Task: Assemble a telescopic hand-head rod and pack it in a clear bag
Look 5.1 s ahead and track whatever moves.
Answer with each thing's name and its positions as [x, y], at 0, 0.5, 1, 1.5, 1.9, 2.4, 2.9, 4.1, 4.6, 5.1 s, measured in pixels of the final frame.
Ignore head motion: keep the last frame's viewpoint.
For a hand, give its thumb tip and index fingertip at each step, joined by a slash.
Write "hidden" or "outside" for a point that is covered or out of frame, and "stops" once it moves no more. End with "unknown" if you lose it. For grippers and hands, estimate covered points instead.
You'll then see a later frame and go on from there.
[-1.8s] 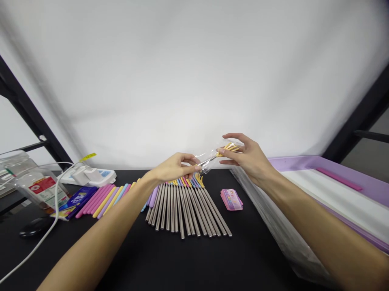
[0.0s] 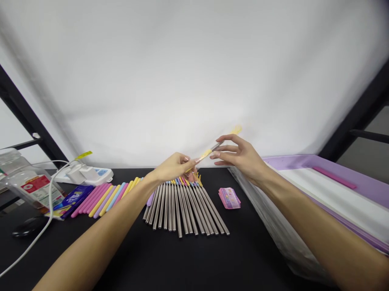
yellow telescopic hand-head rod: [214, 149] [221, 147] [221, 148] [225, 148] [223, 147] [214, 160] [208, 188] [212, 227] [211, 229] [210, 232]
clear plastic bag: [219, 145] [225, 144] [225, 144] [231, 144] [229, 143] [214, 158] [208, 189] [213, 231] [212, 233] [211, 235]
pink label card: [230, 196] [230, 196] [230, 196] [230, 196] [230, 196] [230, 196] [230, 196] [229, 196] [229, 191] [211, 166]
left hand: [203, 161]/[198, 174] [204, 169]/[203, 166] [208, 174]/[207, 175] [201, 177]/[202, 167] [204, 167]/[198, 165] [206, 169]/[203, 163] [203, 159]/[199, 147] [211, 197]/[212, 164] [211, 199]/[213, 166] [215, 201]/[216, 162]
right hand: [215, 153]/[219, 141] [214, 152]/[222, 154] [216, 152]/[223, 150] [219, 150]/[228, 147] [218, 152]/[225, 146] [213, 170]/[215, 157] [213, 198]/[220, 182] [239, 211]/[228, 188] [238, 204]/[225, 181] [217, 167]/[219, 166]

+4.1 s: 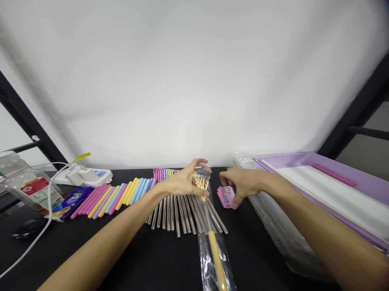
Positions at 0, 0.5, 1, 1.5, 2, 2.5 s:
clear plastic bag: [211, 230] [210, 232] [208, 234] [206, 234] stops
pink label card: [227, 196] [227, 190] [209, 166] [212, 161] [211, 168] [209, 167]
left hand: [209, 197]/[210, 164] [209, 198]/[211, 165] [212, 200]/[214, 162] [212, 200]/[205, 149] [214, 198]/[213, 162] [214, 194]/[215, 164]
right hand: [237, 210]/[226, 187] [236, 203]/[223, 181] [215, 167]/[217, 165] [213, 164]/[220, 161] [215, 171]/[212, 162] [214, 168]/[214, 165]

